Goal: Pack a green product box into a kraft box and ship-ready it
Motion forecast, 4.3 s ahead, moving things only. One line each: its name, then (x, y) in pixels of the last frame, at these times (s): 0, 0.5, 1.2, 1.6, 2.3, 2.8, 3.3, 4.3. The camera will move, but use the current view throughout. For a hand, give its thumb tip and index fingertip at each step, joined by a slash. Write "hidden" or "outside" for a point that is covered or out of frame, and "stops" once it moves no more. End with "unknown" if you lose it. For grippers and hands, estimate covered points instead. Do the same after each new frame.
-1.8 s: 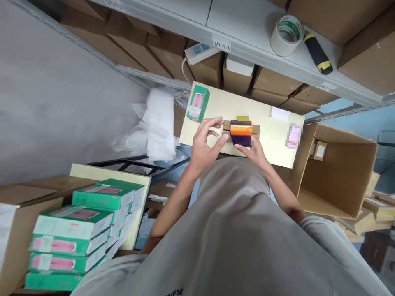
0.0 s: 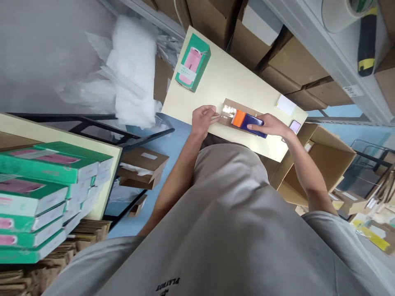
orange and blue tape dispenser: (249, 123) (244, 121) (244, 125) (244, 125) (262, 126) (277, 135) (273, 134) (266, 132)
small kraft box: (241, 115) (241, 115) (241, 115) (241, 115) (241, 115) (241, 115) (233, 114) (230, 111)
left hand: (217, 107)/(213, 109) (217, 106)/(213, 110) (226, 117)/(222, 116) (225, 116)/(224, 111) (221, 111)/(215, 107) (219, 111)/(215, 107) (210, 105)/(207, 99) (212, 103)/(213, 89)
right hand: (245, 127)/(255, 130) (239, 124)/(252, 128) (235, 126)/(249, 133) (236, 127)/(249, 131) (255, 129)/(260, 130) (271, 137)/(276, 140) unknown

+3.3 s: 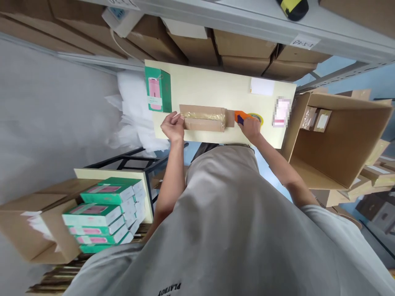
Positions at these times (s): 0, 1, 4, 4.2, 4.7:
small kraft box: (204, 118) (195, 118) (202, 119) stops
left hand: (183, 117)/(179, 113) (179, 117)/(176, 103) (182, 120)/(183, 121) (188, 130)/(189, 119) (190, 131)/(189, 115)

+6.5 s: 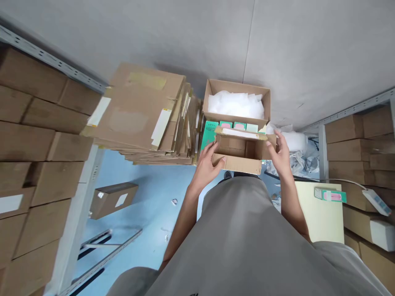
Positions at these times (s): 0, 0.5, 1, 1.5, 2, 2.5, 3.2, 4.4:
small kraft box: (241, 149) (239, 142) (227, 137) stops
white foam sheet: hidden hidden hidden hidden hidden (247, 103) (240, 127) (226, 137)
left hand: (223, 158)/(219, 143) (225, 129)/(211, 120) (209, 118)/(201, 116) (209, 120)/(205, 116) stops
right hand: (266, 141)/(272, 129) (264, 128)/(261, 124) (252, 124)/(248, 121) (239, 113)/(238, 107) (243, 116)/(244, 108) (245, 107)/(246, 110) (245, 124)/(253, 133) (239, 101)/(241, 104)

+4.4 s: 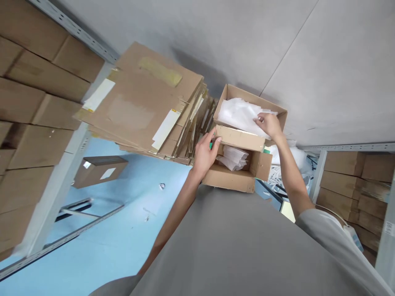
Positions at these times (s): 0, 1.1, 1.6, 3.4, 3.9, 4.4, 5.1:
small kraft box: (236, 160) (236, 159) (251, 183) (303, 261) (305, 263) stops
green product box: (316, 224) (316, 224) (316, 224) (316, 224) (316, 224) (323, 230) (300, 258)
white foam sheet: (258, 120) (236, 158) (251, 182) (303, 259) (305, 261) (305, 261) hidden
left hand: (221, 138)/(219, 128) (222, 137)/(216, 127) (238, 158)/(233, 140) (308, 247)/(317, 240) (301, 225)/(307, 210) (314, 238)/(320, 229) (303, 247)/(309, 256)
right hand: (255, 118)/(256, 121) (264, 162)/(266, 170) (283, 196)/(277, 198) (309, 288)/(299, 286) (301, 285)/(294, 280) outside/(303, 295) (297, 272)/(308, 277)

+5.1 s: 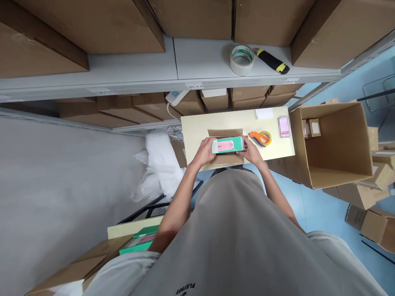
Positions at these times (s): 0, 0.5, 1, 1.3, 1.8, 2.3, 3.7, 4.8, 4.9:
small kraft box: (226, 147) (229, 145) (226, 146) (223, 146) (222, 147) (219, 148) (218, 152) outside outside
green product box: (228, 146) (230, 143) (228, 144) (225, 145) (223, 145) (221, 146) (218, 153) outside outside
left hand: (213, 153)/(219, 141) (215, 152)/(222, 139) (213, 153)/(219, 138) (210, 153)/(217, 139) (207, 153)/(214, 140) (205, 154)/(211, 141) (200, 162)/(201, 163) outside outside
right hand: (237, 153)/(239, 135) (241, 151)/(241, 136) (238, 152)/(237, 136) (236, 152)/(235, 137) (238, 153)/(237, 138) (236, 152)/(240, 138) (240, 146)/(241, 147) outside outside

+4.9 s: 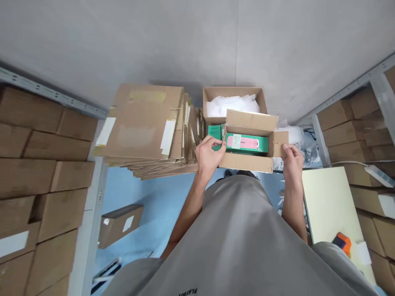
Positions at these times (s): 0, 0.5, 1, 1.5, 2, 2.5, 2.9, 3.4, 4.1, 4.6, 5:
small kraft box: (249, 141) (234, 131) (232, 132) (234, 135) (233, 134) (233, 134) (233, 135) (233, 134) stops
green product box: (247, 143) (232, 132) (232, 132) (232, 132) (232, 132) (232, 132) (232, 132) (232, 132) hidden hidden hidden
white foam sheet: hidden hidden hidden (235, 112) (236, 91) (230, 131) (231, 132) (231, 132) hidden hidden hidden
white foam sheet: hidden hidden hidden hidden hidden hidden hidden (232, 105) (232, 118) (232, 134) (232, 129)
left hand: (222, 143)/(222, 146) (211, 136)/(209, 136) (211, 117)/(207, 112) (213, 118)/(209, 113) (213, 118)/(209, 113) (213, 117)/(210, 113) (213, 118)/(208, 114) (213, 118)/(208, 115) (215, 118)/(203, 106) (228, 140)/(232, 137) (218, 130)/(221, 134)
right hand: (285, 145)/(282, 149) (262, 120)/(264, 126) (231, 114)/(232, 107) (233, 120)/(233, 117) (240, 95)/(243, 97) (242, 137)/(238, 134) (238, 100)/(237, 96) (225, 99)/(225, 101) (239, 120)/(242, 127) (243, 132)/(243, 135) (247, 125)/(246, 130)

